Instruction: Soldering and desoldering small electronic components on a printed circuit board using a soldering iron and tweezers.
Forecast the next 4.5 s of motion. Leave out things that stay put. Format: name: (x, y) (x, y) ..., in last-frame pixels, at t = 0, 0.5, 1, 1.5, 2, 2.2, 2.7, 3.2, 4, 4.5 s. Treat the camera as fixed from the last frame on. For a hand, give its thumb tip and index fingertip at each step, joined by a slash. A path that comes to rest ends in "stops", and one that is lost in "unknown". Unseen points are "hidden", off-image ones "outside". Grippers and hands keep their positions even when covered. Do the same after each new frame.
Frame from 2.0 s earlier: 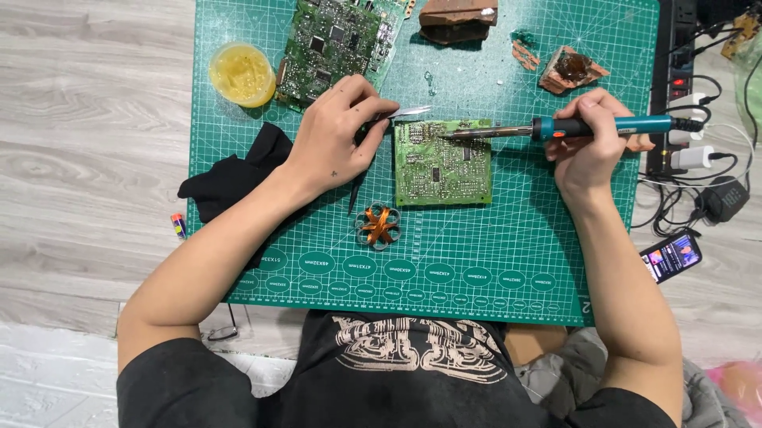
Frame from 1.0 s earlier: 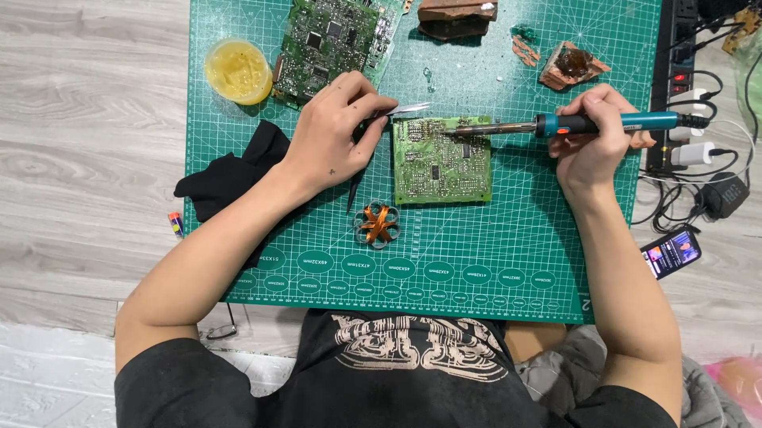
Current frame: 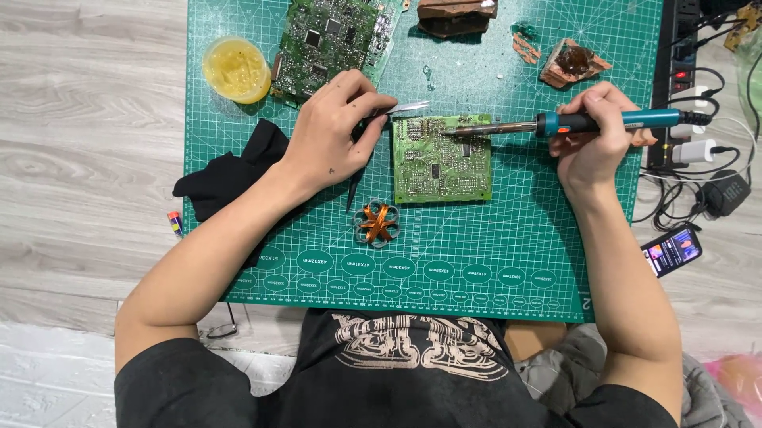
teal soldering iron: (562, 124) (562, 123) (563, 123) (562, 125) (564, 123) (564, 124) (565, 127) (565, 128) (575, 123) (671, 121)
right hand: (596, 93)/(582, 106) (596, 93)/(580, 107) (597, 93)/(580, 109) (595, 95)/(580, 106) (599, 94)/(584, 106) (598, 95)/(582, 106) (599, 100)/(584, 112) (599, 101)/(584, 112) (611, 92)/(594, 107) (733, 116)/(701, 117)

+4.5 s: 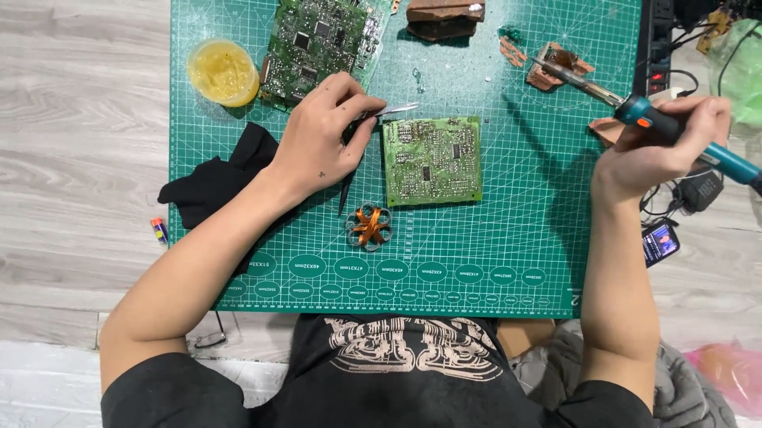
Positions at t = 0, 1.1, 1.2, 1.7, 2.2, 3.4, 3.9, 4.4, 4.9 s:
teal soldering iron: (649, 119) (657, 122) (660, 123) (599, 101) (574, 79) (572, 83) (604, 88) (606, 97) (608, 86)
silver tweezers: (388, 111) (388, 111) (388, 112) (388, 117) (389, 114) (388, 101) (387, 96) (386, 94) (396, 96)
left hand: (371, 117)/(380, 106) (370, 118)/(378, 108) (370, 118)/(378, 108) (373, 123)/(380, 114) (376, 122)/(384, 113) (375, 107)/(382, 100) (369, 98)/(385, 91) (368, 92)/(382, 90) (373, 94)/(388, 93)
right hand: (707, 113)/(677, 115) (723, 114)/(679, 121) (724, 116)/(682, 123) (649, 84)/(613, 91) (602, 74)/(569, 84) (587, 80)/(557, 87) (642, 68)/(589, 91) (661, 63)/(598, 94) (669, 56)/(603, 85)

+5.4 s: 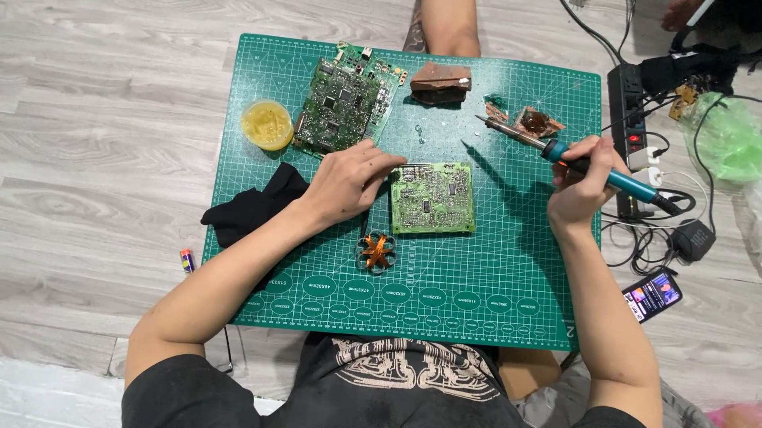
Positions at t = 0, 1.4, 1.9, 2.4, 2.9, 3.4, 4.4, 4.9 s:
silver tweezers: (407, 164) (401, 165) (390, 191) (385, 154) (401, 146) stops
orange solder wire holder: (376, 251) (376, 251) (376, 251) (376, 251) (385, 253) (381, 251) (378, 201) (373, 217)
left hand: (385, 168)/(401, 162) (380, 171)/(391, 162) (375, 228)/(375, 217) (369, 168)/(372, 155) (385, 228)/(364, 223) (380, 213)/(382, 210) (381, 178)/(388, 169) (393, 190)/(394, 186)

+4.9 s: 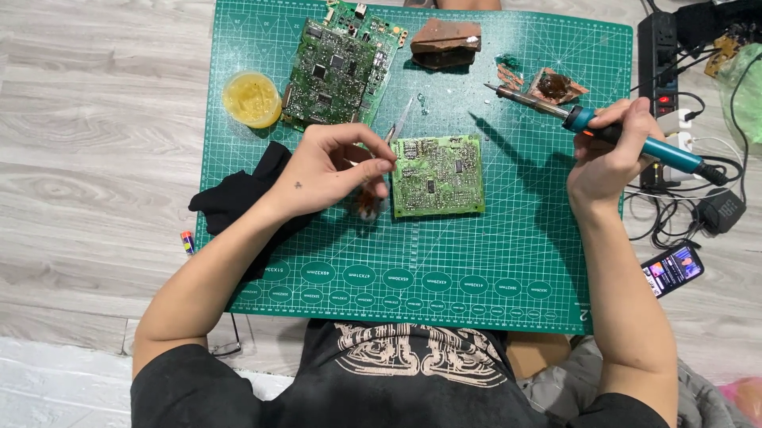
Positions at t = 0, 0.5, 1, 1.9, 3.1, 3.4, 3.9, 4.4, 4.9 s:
teal soldering iron: (593, 125) (589, 126) (580, 113) (574, 138) (576, 138) (577, 140) (578, 140) (577, 140) (561, 152)
orange solder wire holder: (366, 201) (380, 180) hidden hidden hidden hidden (379, 183) (383, 184) hidden
left hand: (389, 169)/(389, 165) (397, 144)/(401, 133) (406, 135)/(401, 134) (415, 151)/(414, 150) (407, 161)/(409, 153) (399, 155)/(399, 142) (382, 160)/(380, 159) (395, 153)/(396, 152) (401, 150)/(399, 149)
right hand: (651, 105)/(600, 131) (644, 107)/(596, 132) (628, 95)/(597, 119) (622, 125)/(587, 145) (623, 124)/(591, 145) (624, 125)/(592, 146) (625, 125)/(594, 146) (624, 125)/(592, 147) (595, 126)/(572, 154)

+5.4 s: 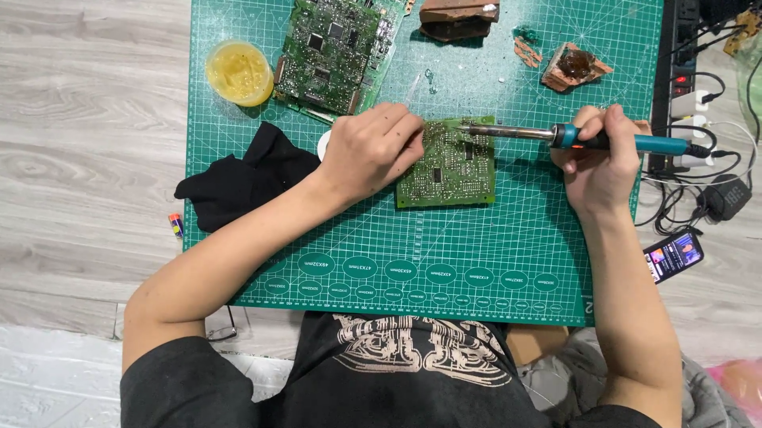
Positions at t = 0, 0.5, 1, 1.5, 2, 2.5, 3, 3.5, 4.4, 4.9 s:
right hand: (621, 108)/(593, 138) (606, 108)/(578, 138) (605, 108)/(578, 138) (606, 110)/(578, 140) (603, 110)/(577, 142) stops

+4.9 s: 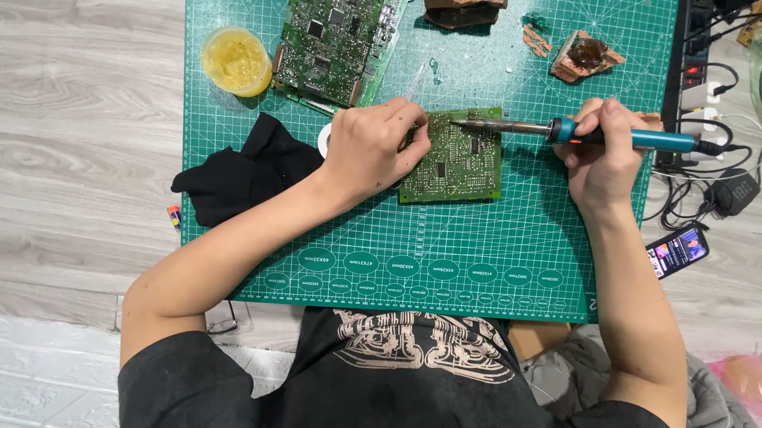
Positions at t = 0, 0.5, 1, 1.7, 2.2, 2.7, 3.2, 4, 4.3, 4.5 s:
teal soldering iron: (579, 133) (577, 133) (576, 134) (576, 133) (577, 133) (577, 134) (579, 134) (601, 123) (615, 120) (636, 121)
left hand: (419, 122)/(415, 123) (418, 123)/(415, 124) (419, 123)/(415, 124) (419, 123)/(415, 124) (418, 123)/(415, 124) (419, 123)/(413, 124) (410, 116)/(408, 117) (398, 128)/(407, 96) (403, 149)/(408, 106) (406, 151)/(414, 112)
right hand: (614, 101)/(587, 132) (612, 103)/(585, 133) (610, 104)/(585, 135) (612, 103)/(585, 134) (612, 104)/(585, 134) (610, 104)/(584, 133) (616, 104)/(588, 135) (657, 95)/(617, 115) (672, 97)/(629, 115) (698, 110)/(650, 117)

